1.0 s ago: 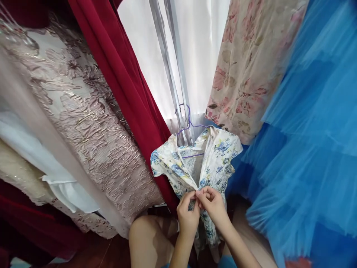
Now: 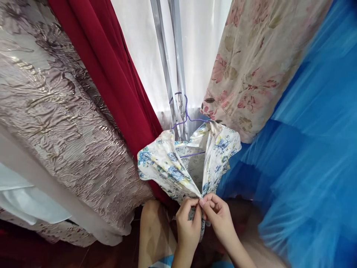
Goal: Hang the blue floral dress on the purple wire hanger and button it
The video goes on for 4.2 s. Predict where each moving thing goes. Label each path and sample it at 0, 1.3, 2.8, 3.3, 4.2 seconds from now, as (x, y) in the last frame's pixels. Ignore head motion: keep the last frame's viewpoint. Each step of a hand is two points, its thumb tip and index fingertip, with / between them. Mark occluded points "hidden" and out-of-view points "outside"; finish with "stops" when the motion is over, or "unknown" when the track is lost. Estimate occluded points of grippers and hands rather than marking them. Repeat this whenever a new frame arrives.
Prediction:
blue floral dress: (191, 173) (190, 177) (227, 192) (196, 241) (196, 218)
left hand: (199, 205)/(202, 208) (185, 178)/(180, 163) (224, 185)/(226, 188) (201, 189)/(202, 192) (147, 186)/(155, 184)
right hand: (202, 201)/(203, 208) (192, 152)/(196, 159) (209, 208)/(206, 211) (200, 220)/(190, 216) (240, 197)/(230, 179)

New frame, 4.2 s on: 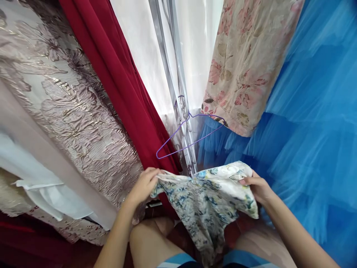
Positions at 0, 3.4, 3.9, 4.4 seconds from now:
blue floral dress: (204, 203) (180, 186) (183, 184) (181, 178)
purple wire hanger: (191, 128) hidden (182, 134) (182, 134)
right hand: (240, 181)/(231, 168) (209, 215)/(204, 211) (194, 194)/(194, 195) (196, 195)/(198, 202)

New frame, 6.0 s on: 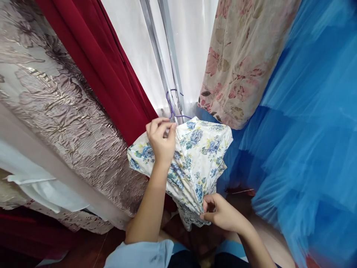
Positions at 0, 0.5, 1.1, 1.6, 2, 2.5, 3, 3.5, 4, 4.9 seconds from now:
blue floral dress: (189, 165) (184, 166) (178, 163) (184, 166) (193, 202) (207, 206) (188, 178) (173, 170) (173, 173) (162, 175)
left hand: (177, 127)/(176, 129) (178, 143)/(183, 137) (161, 130)/(163, 118) (131, 157)/(130, 154) (182, 170)/(184, 164) (201, 197)/(202, 188) (146, 174)/(144, 177) (122, 141)/(130, 137) (123, 147)/(129, 143) (105, 144)/(105, 139)
right hand: (203, 217)/(207, 215) (188, 162)/(187, 168) (181, 151)/(185, 156) (190, 178)/(194, 181) (186, 194)/(186, 189) (201, 173)/(199, 177) (204, 135)/(202, 138) (200, 143)/(209, 148) (197, 149)/(203, 154) (192, 152)/(196, 156)

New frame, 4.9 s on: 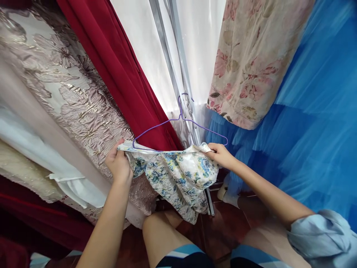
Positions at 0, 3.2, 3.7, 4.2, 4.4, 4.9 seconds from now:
blue floral dress: (176, 175) hidden hidden (202, 178) (200, 171) (199, 169)
purple wire hanger: (181, 132) hidden hidden (196, 128) stops
right hand: (204, 152)/(208, 157) (205, 215)/(203, 195) (219, 197)/(214, 193) (210, 188)/(207, 180) (206, 185)/(205, 186) (214, 187)/(215, 194)

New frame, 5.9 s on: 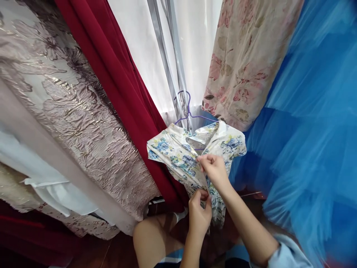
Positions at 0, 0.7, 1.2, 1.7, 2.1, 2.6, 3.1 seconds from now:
blue floral dress: (196, 165) (197, 163) (195, 156) (206, 173) (223, 169) (230, 192) (218, 184)
left hand: (208, 197)/(209, 199) (188, 144)/(186, 135) (154, 118)/(155, 122) (173, 154)/(171, 156) (210, 156)/(213, 159) (215, 180)/(216, 170) (193, 187)/(191, 189)
right hand: (197, 159)/(198, 167) (196, 135)/(196, 140) (199, 154)/(203, 160) (204, 179)/(207, 183) (208, 170)/(202, 157) (223, 162)/(220, 159) (225, 146)/(226, 146)

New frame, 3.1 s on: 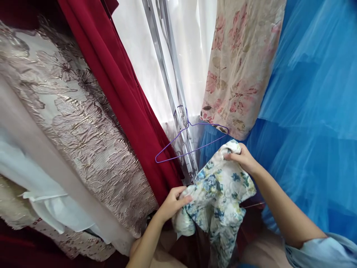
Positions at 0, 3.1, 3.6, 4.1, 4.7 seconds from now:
blue floral dress: (219, 195) hidden hidden hidden (182, 184)
purple wire hanger: (191, 137) hidden hidden (183, 142) (183, 142)
right hand: (223, 156)/(225, 156) (205, 259)/(185, 226) unknown

